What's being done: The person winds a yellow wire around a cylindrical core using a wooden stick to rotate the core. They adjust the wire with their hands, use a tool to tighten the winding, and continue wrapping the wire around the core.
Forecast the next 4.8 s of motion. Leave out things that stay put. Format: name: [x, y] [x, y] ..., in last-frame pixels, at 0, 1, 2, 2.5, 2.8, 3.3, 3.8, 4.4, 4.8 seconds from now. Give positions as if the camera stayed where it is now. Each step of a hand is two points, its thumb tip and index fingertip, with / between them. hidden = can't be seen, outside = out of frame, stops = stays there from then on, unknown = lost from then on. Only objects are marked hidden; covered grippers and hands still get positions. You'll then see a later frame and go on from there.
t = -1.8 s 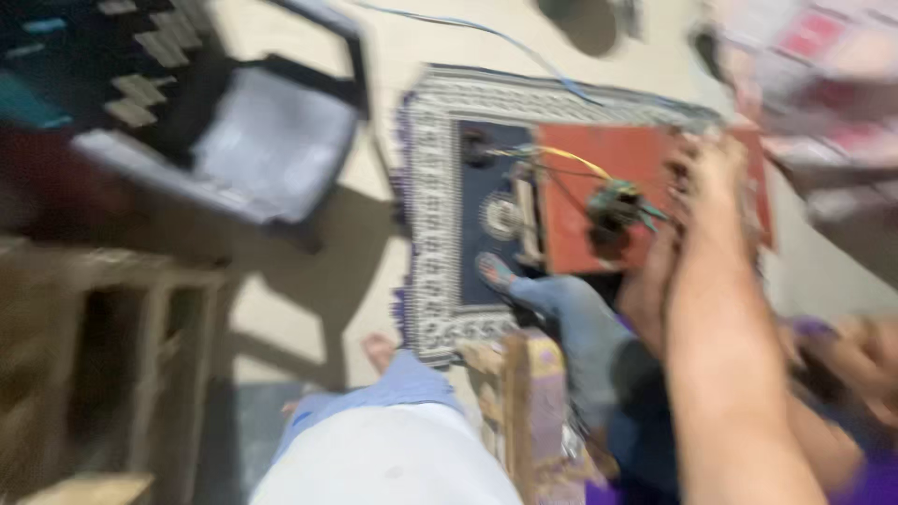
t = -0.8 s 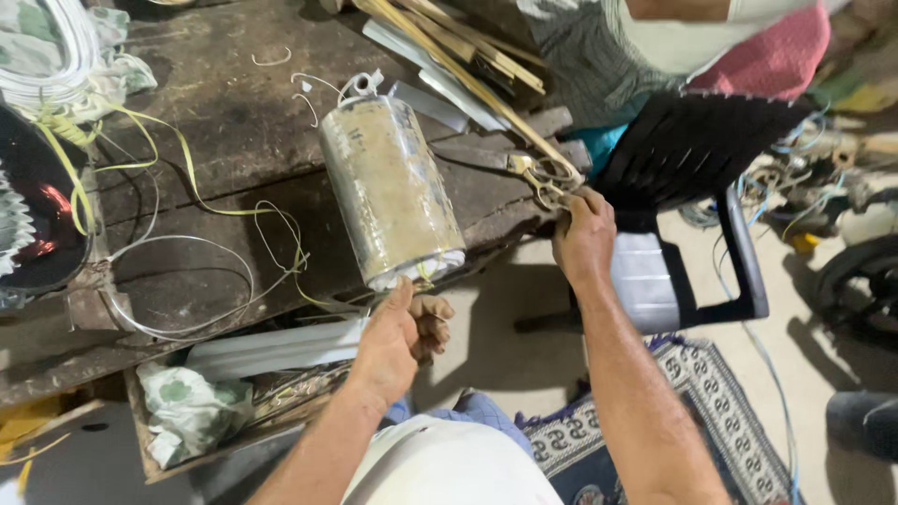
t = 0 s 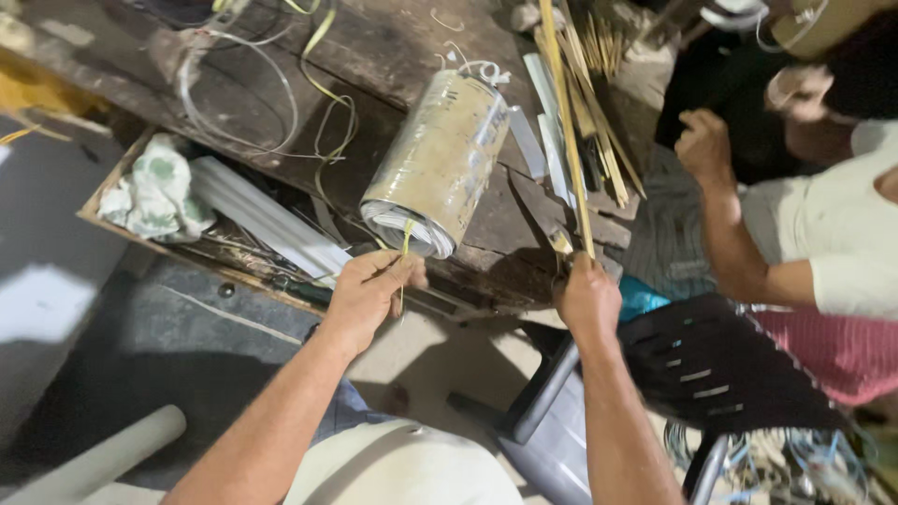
brass-handled scissors: [556, 238] [523, 306] [517, 337] [551, 217] [550, 226] stops
long yellow binding strip: [337, 101] [325, 100] [335, 97] [336, 101] [336, 102] [328, 95] [322, 74] stops
left hand: [410, 261]/[417, 260] [406, 251]/[404, 253] [246, 235]/[251, 226] [271, 201]/[270, 194] [272, 222]/[266, 210] [284, 205]/[284, 186] [373, 190]/[380, 168] [453, 195]/[455, 183] [451, 205]/[460, 192]
right hand: [561, 280]/[575, 261] [534, 341]/[548, 335] [525, 377]/[535, 364] [552, 251]/[568, 231] [473, 294]/[476, 271] [374, 251]/[392, 245] [365, 254]/[399, 239] [338, 264]/[375, 254] [334, 261]/[386, 252]

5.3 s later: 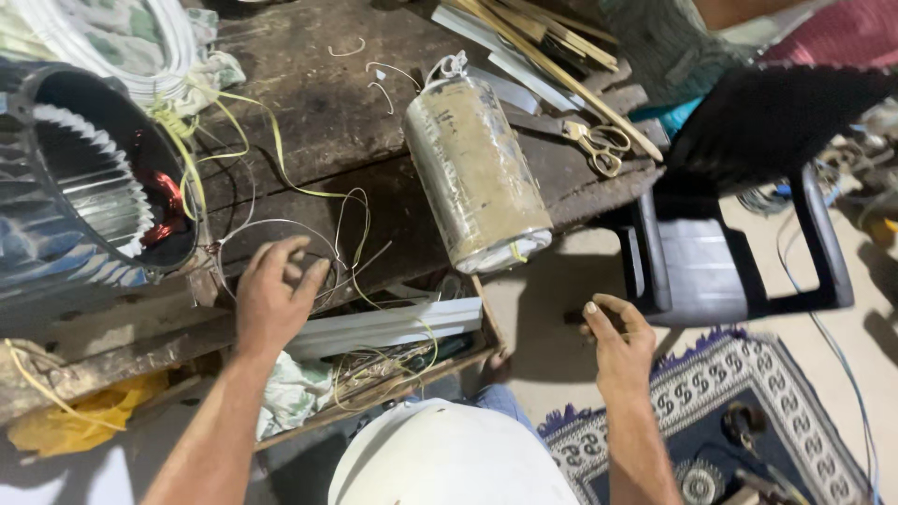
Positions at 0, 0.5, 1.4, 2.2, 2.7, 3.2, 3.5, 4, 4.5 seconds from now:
beige metal cylinder with white windings: [476, 173] [476, 173] [479, 188] [490, 190] [478, 196] [483, 193] [480, 188] stops
long bamboo stick: [568, 77] [568, 77] [568, 77] [667, 88] [546, 357] outside [608, 499] [581, 490] [479, 451]
left hand: [324, 262]/[308, 246] [399, 138]/[372, 107] [464, 105]/[432, 67] [495, 160]/[492, 135] [517, 149]/[511, 126] [534, 151]/[525, 129] [524, 136]/[508, 98] [510, 130]/[500, 106] [511, 131]/[498, 117]
right hand: [587, 304]/[590, 295] [479, 294]/[478, 271] [557, 267]/[560, 252] [740, 214]/[758, 188] outside outside [524, 382]/[536, 360] [476, 315]/[496, 304] [460, 307]/[465, 310]

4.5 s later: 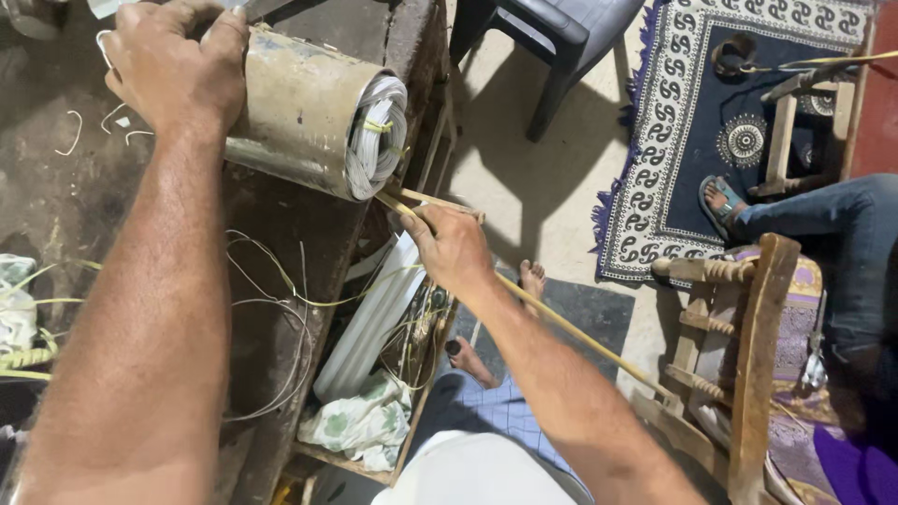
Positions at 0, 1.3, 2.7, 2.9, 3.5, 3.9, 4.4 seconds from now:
beige metal cylinder with white windings: [288, 109] [280, 104] [276, 104] stops
long bamboo stick: [533, 302] [666, 213] [681, 237] [685, 158] [667, 283] [637, 284] [624, 209]
left hand: [242, 18]/[220, 20] [252, 23]/[230, 29] [218, 44]/[203, 29] [218, 41]/[199, 28] [211, 49]/[192, 34] [211, 64]/[195, 50] [205, 61]/[189, 47]
right hand: [404, 218]/[415, 217] [427, 204]/[432, 199] [414, 210]/[426, 203] [426, 194]/[437, 184] [410, 209]/[418, 206] [415, 215]/[414, 199] [402, 207]/[406, 201]

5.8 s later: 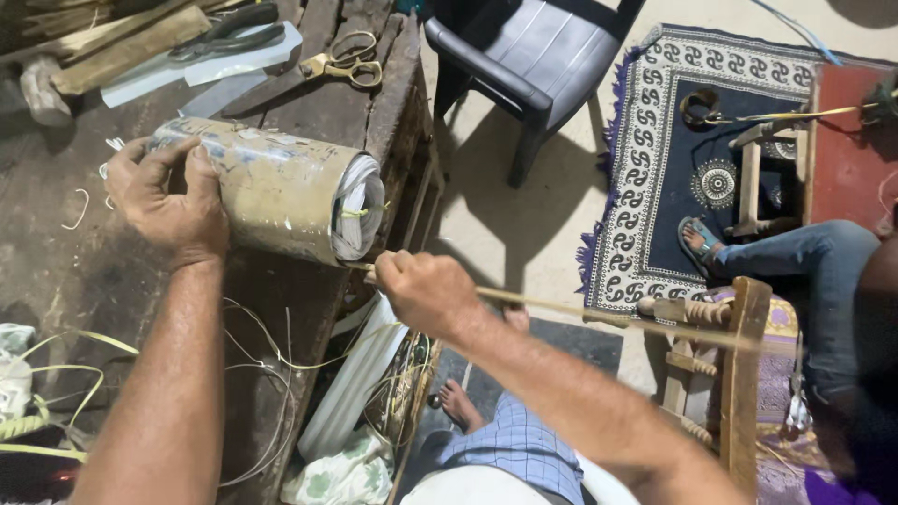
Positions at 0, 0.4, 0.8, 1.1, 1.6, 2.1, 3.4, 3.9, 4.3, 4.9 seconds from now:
long bamboo stick: [568, 309] [546, 290] [485, 380] [621, 278] [573, 193] [564, 257] [635, 257] [619, 290] [505, 94] [625, 269]
left hand: [207, 150]/[191, 135] [210, 145]/[188, 135] [210, 155]/[193, 144] [204, 156]/[190, 140] [295, 163]/[281, 141] [287, 185]/[267, 164] [287, 195]/[273, 167] [289, 182]/[277, 161] [293, 189]/[276, 168] [287, 181]/[274, 163]
right hand: [384, 278]/[397, 272] [383, 265]/[395, 255] [374, 280]/[384, 279] [419, 256]/[429, 245] [409, 157]/[417, 162] [405, 190]/[421, 220] [384, 181]/[406, 201] [390, 186]/[401, 194] [419, 160]/[428, 151] [384, 190]/[386, 183]

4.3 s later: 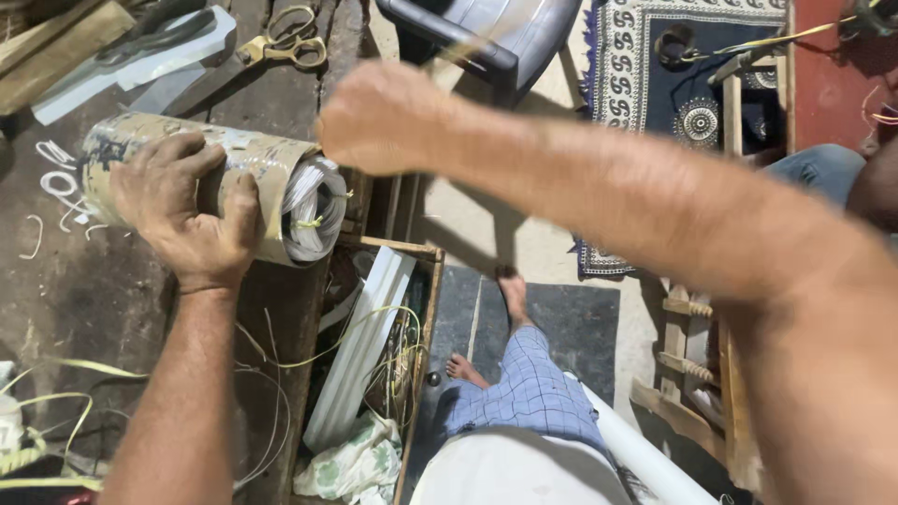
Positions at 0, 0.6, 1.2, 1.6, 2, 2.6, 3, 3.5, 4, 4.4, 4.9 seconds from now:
long bamboo stick: [456, 53] [599, 220] [623, 193] [594, 154] [523, 296] [514, 303] [598, 219] [604, 138] [113, 140] [76, 188] [101, 235]
left hand: [243, 185]/[222, 165] [236, 177]/[220, 159] [233, 179]/[216, 163] [237, 171]/[219, 153] [237, 172]/[217, 155] [236, 167]/[220, 153] [245, 168]/[225, 149] [292, 277]/[261, 261] [301, 380]/[285, 372] [213, 311]/[202, 294] [231, 331]/[215, 309]
right hand: [376, 137]/[384, 126] [343, 173]/[346, 165] [343, 171]/[354, 173] [354, 153]/[357, 150] [334, 192]/[340, 167] [344, 230]/[327, 188] [370, 151]/[366, 149] [437, 138]/[416, 120] [216, 236]/[213, 239] [205, 242]/[212, 235] [267, 329]/[237, 319]

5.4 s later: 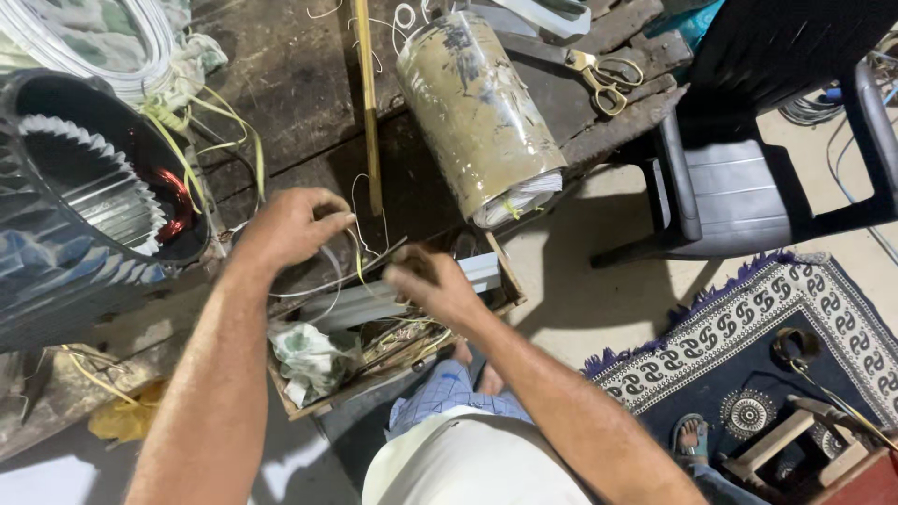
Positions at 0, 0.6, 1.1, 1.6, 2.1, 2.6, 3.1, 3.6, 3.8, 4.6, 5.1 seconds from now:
short white wire piece: hidden hidden [411, 277] [458, 262] [477, 293] [473, 312] [479, 292] [491, 243] [528, 199] hidden hidden
left hand: [352, 226]/[347, 213] [362, 207]/[346, 175] [391, 216]/[379, 191] [438, 249]/[432, 238] [463, 288]/[467, 272] [456, 292]/[460, 291] [463, 286]/[462, 278] [479, 239]/[459, 250] [486, 254]/[464, 251] [405, 354]/[406, 349] [430, 338]/[434, 333]
right hand: [389, 273]/[396, 260] [410, 253]/[406, 243] [437, 288]/[439, 280] [475, 322]/[497, 270] [503, 332]/[499, 298] [496, 338]/[494, 324] [492, 306]/[487, 299] [515, 264]/[517, 248] [525, 229]/[525, 212] [496, 222]/[493, 215] [476, 215]/[474, 218]

